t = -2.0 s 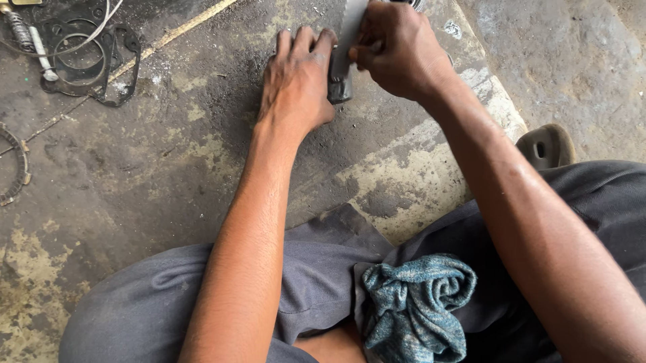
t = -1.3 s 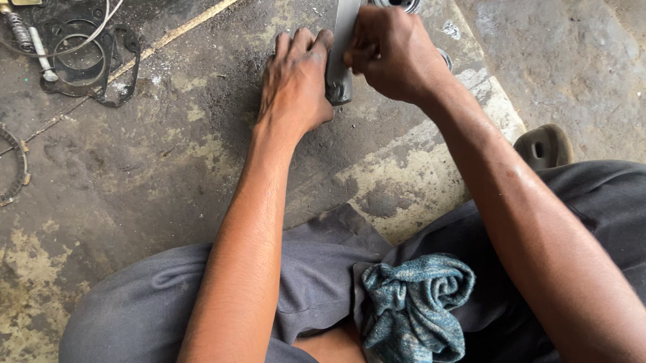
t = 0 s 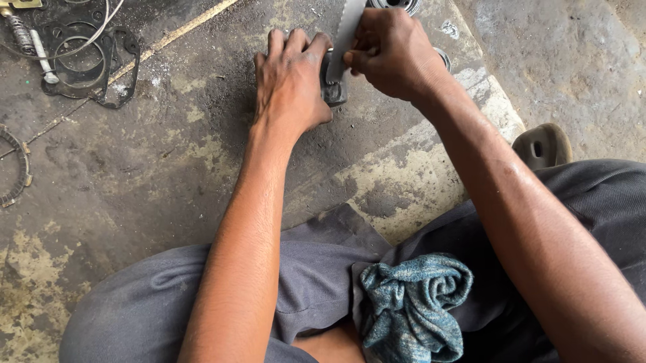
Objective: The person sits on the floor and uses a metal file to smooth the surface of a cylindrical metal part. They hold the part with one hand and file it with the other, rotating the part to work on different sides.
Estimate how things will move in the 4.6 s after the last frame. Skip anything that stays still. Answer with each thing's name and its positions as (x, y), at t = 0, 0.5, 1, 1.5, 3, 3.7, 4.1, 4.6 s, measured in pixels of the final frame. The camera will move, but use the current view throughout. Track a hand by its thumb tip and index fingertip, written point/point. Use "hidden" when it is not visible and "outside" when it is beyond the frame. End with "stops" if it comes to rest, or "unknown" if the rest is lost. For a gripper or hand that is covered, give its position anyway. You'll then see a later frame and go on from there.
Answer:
flat serrated metal file blade: (349, 22) (351, 23) (345, 24) (357, 14) (348, 27) (348, 25) (348, 24) (365, 12)
left hand: (320, 107)/(322, 44) (320, 108)/(322, 45) (324, 112)/(321, 41) (320, 108)/(321, 42) (320, 109)/(321, 41) (322, 109)/(322, 41) (322, 84)/(318, 35) (323, 99)/(325, 43)
right hand: (352, 51)/(354, 46) (353, 52)/(353, 53) (349, 54)/(348, 50) (353, 32)/(355, 25) (352, 55)/(354, 54) (359, 52)/(354, 52) (349, 55)/(349, 55) (370, 13)/(368, 17)

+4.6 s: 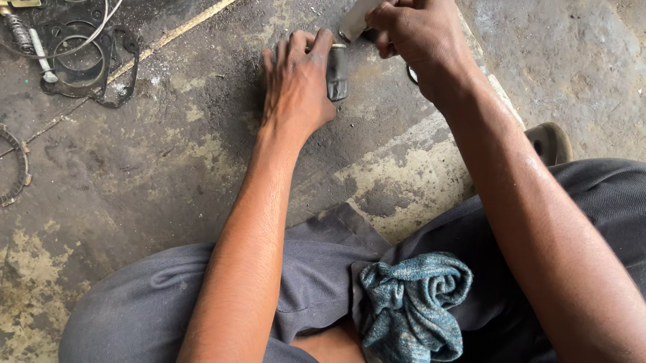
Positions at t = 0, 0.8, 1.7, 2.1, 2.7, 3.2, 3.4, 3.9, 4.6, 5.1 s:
flat serrated metal file blade: (365, 10) (390, 3) (407, 20) (404, 24) outside outside (354, 6) (358, 10) (358, 3) (355, 12)
left hand: (323, 98)/(325, 42) (320, 88)/(312, 40) (314, 90)/(309, 42) (319, 88)/(314, 43) (323, 90)/(315, 41) (326, 100)/(323, 37) (322, 97)/(320, 40) (319, 95)/(321, 37) (320, 93)/(319, 35) (316, 88)/(320, 41)
right hand: (371, 12)/(369, 15) (373, 17)/(379, 8) (366, 38)/(362, 40) (370, 41)/(366, 41) (359, 32)/(363, 19) (353, 25)/(358, 29) (353, 32)/(352, 36) (354, 44)/(356, 44) (352, 27)/(351, 28) (353, 44)/(354, 45)

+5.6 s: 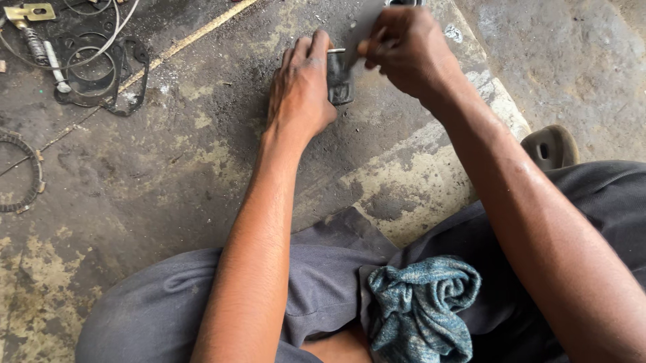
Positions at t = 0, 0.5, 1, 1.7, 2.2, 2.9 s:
flat serrated metal file blade: (365, 20) (366, 18) (365, 18) (379, 14) (379, 14) (372, 13)

